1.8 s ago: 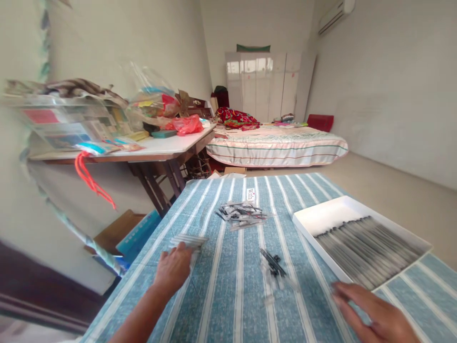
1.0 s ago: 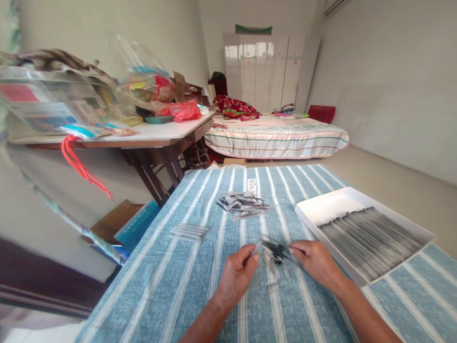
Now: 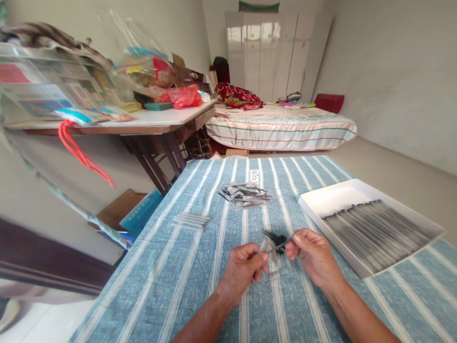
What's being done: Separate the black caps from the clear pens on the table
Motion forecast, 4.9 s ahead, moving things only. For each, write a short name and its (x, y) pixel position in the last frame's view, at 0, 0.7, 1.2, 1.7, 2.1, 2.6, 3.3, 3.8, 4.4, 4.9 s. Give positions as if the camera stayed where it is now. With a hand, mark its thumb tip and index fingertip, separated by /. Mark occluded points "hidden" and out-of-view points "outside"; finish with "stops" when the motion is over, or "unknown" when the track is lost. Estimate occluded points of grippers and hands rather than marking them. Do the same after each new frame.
clear pen barrel: (256, 256) (265, 264) (257, 262) (252, 273) (252, 274) (256, 276) (258, 282) (257, 287) (256, 289) (258, 294)
black pen refill: (281, 245) (285, 246) (273, 251) hidden hidden hidden hidden hidden hidden hidden
left hand: (269, 254)/(266, 268) (277, 266)/(273, 280) (268, 254)/(276, 257) (263, 255)/(270, 238) (262, 255)/(270, 244) (267, 261)/(277, 251) (272, 267)/(278, 265) (273, 270)/(278, 274) (275, 276)/(277, 278) (277, 282)/(279, 282)
right hand: (294, 238)/(293, 243) (305, 228)/(304, 233) (287, 247)/(284, 243) (282, 262)/(280, 260) (287, 254)/(283, 257) (283, 256)/(287, 254) (283, 259)/(281, 257) (282, 264)/(281, 263) (281, 270)/(279, 267) (280, 271)/(286, 281)

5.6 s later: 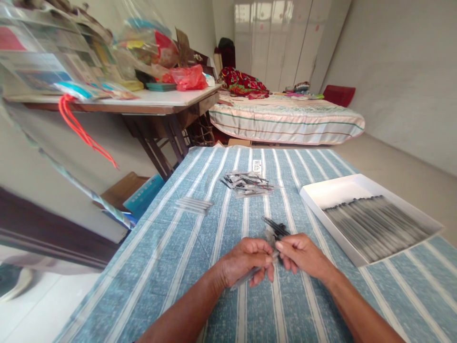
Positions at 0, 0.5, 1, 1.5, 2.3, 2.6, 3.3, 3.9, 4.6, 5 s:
clear pen barrel: (254, 270) (253, 269) (254, 267) (255, 268) (267, 262) (272, 263) (253, 232) (245, 226) (246, 228) (249, 232)
small black pen cap: hidden hidden hidden hidden hidden hidden (246, 213) (233, 213) stops
left hand: (272, 261)/(273, 260) (271, 259)/(272, 258) (272, 258)/(271, 258) (273, 258)/(272, 255) (276, 266)/(273, 278) (279, 281)/(268, 273) (260, 233)/(258, 238) (253, 227)/(251, 230) (254, 227)/(251, 229) (256, 230)/(253, 230)
right hand: (277, 244)/(285, 263) (274, 248)/(279, 254) (275, 238)/(277, 253) (275, 241)/(282, 256) (279, 237)/(288, 252) (277, 240)/(289, 253) (293, 221)/(297, 232) (283, 246)/(285, 247) (279, 254)/(284, 261) (273, 253)/(280, 260)

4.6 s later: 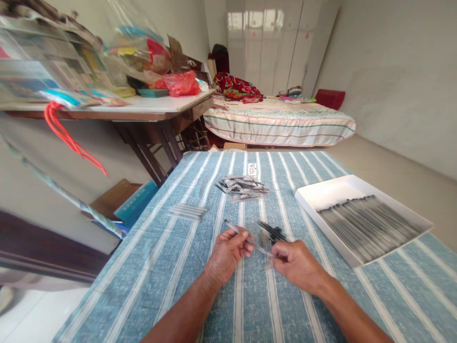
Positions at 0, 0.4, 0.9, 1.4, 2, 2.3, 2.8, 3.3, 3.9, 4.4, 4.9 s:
clear pen barrel: (241, 234) (245, 239) (243, 238) (243, 235) (345, 209) (387, 210) (384, 214) hidden hidden hidden hidden
clear pen barrel: hidden hidden hidden hidden hidden hidden hidden hidden (185, 218) (185, 213) (240, 248)
small black pen cap: (226, 221) (228, 222) (224, 225) (225, 225) (323, 189) hidden hidden hidden hidden hidden hidden
left hand: (249, 233)/(247, 235) (251, 236)/(248, 236) (250, 236)/(247, 239) (253, 235)/(249, 239) (255, 235)/(254, 241) (257, 236)/(256, 241) (255, 237)/(255, 242) (198, 220)/(201, 219) (187, 224)/(193, 219) (193, 226)/(198, 224) (249, 233)/(248, 239)
right hand: (275, 260)/(280, 267) (270, 259)/(276, 266) (268, 256)/(275, 267) (266, 253)/(268, 258) (360, 219)/(358, 222) (400, 223)/(397, 225) (396, 222)/(397, 226) (283, 235)/(280, 236) (283, 244)/(281, 241) (283, 244)/(281, 243) (281, 226)/(273, 224)

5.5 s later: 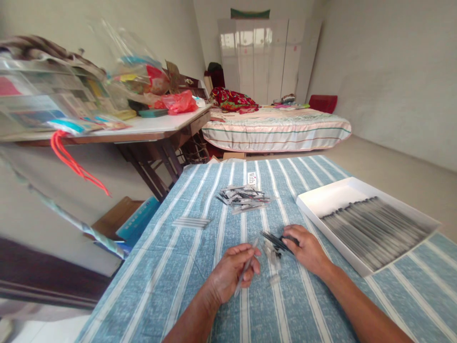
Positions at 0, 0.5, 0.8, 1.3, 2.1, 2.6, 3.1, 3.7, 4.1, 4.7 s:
clear pen barrel: (247, 265) (245, 268) (244, 268) (244, 269) (253, 294) (255, 280) (252, 282) (253, 286) (255, 289) (255, 290)
black pen refill: hidden hidden (281, 240) (285, 243) (276, 277) hidden hidden hidden hidden hidden
small black pen cap: hidden hidden hidden hidden hidden hidden (276, 251) (278, 257) (277, 261) hidden
left hand: (255, 250)/(259, 255) (255, 249)/(260, 244) (255, 250)/(258, 240) (256, 255)/(262, 245) (269, 287)/(281, 280) (262, 273)/(274, 252) (260, 270)/(272, 254) (265, 274)/(276, 259) (267, 277)/(277, 269) (270, 279)/(277, 284)
right hand: (286, 240)/(282, 239) (287, 246)/(288, 251) (289, 242)/(289, 247) (287, 247)/(290, 254) (278, 266)/(279, 263) (290, 238)/(287, 239) (282, 253)/(278, 256) (279, 259)/(283, 259) (278, 259)/(281, 265) (279, 266)/(281, 271)

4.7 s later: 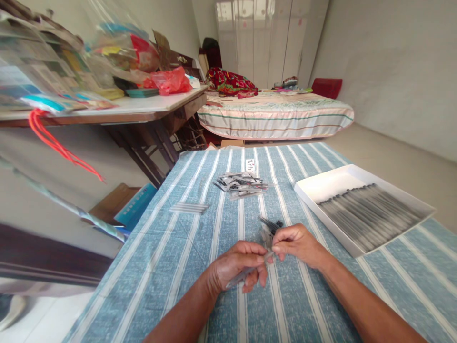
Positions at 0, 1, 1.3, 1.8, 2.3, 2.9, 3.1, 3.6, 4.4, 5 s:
clear pen barrel: (250, 270) (250, 270) (251, 269) (251, 270) (252, 269) (255, 272) (258, 272) (258, 268) (249, 243) (243, 234)
small black pen cap: hidden hidden hidden hidden hidden hidden hidden hidden (246, 216) (232, 213)
left hand: (264, 260)/(272, 264) (264, 260)/(267, 264) (264, 259)/(268, 264) (265, 259)/(268, 263) (265, 259)/(268, 262) (271, 267)/(270, 262) (275, 269)/(270, 262) (268, 257)/(268, 261) (251, 232)/(251, 230) (242, 226)/(240, 226)
right hand: (273, 248)/(276, 253) (273, 253)/(271, 249) (272, 248)/(275, 255) (272, 244)/(280, 255) (272, 243)/(276, 248) (270, 244)/(279, 254) (270, 241)/(281, 252) (272, 236)/(283, 250) (279, 227)/(284, 238) (272, 268)/(276, 268)

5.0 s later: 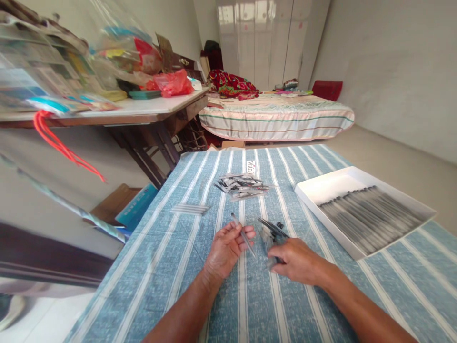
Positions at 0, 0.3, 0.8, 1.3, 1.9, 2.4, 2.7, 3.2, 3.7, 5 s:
clear pen barrel: (243, 235) (246, 235) (245, 235) (247, 235) (246, 235) (247, 235) (247, 233) (349, 189) (389, 205) hidden
small black pen cap: (233, 214) (229, 217) (225, 218) (226, 220) (224, 225) (226, 224) (226, 222) (323, 170) hidden hidden
left hand: (243, 227)/(241, 227) (243, 228)/(241, 226) (243, 228)/(238, 226) (245, 230)/(239, 227) (247, 233)/(246, 232) (248, 233)/(247, 235) (249, 230)/(248, 232) (252, 231)/(254, 235) (257, 236)/(257, 237) (203, 219)/(207, 214)
right hand: (273, 270)/(277, 270) (271, 262)/(277, 261) (269, 258)/(275, 256) (267, 254)/(274, 253) (268, 247)/(273, 252) (266, 249)/(275, 255) (264, 246)/(269, 249) (359, 197)/(360, 200) (398, 208)/(401, 213) (285, 231)/(284, 239)

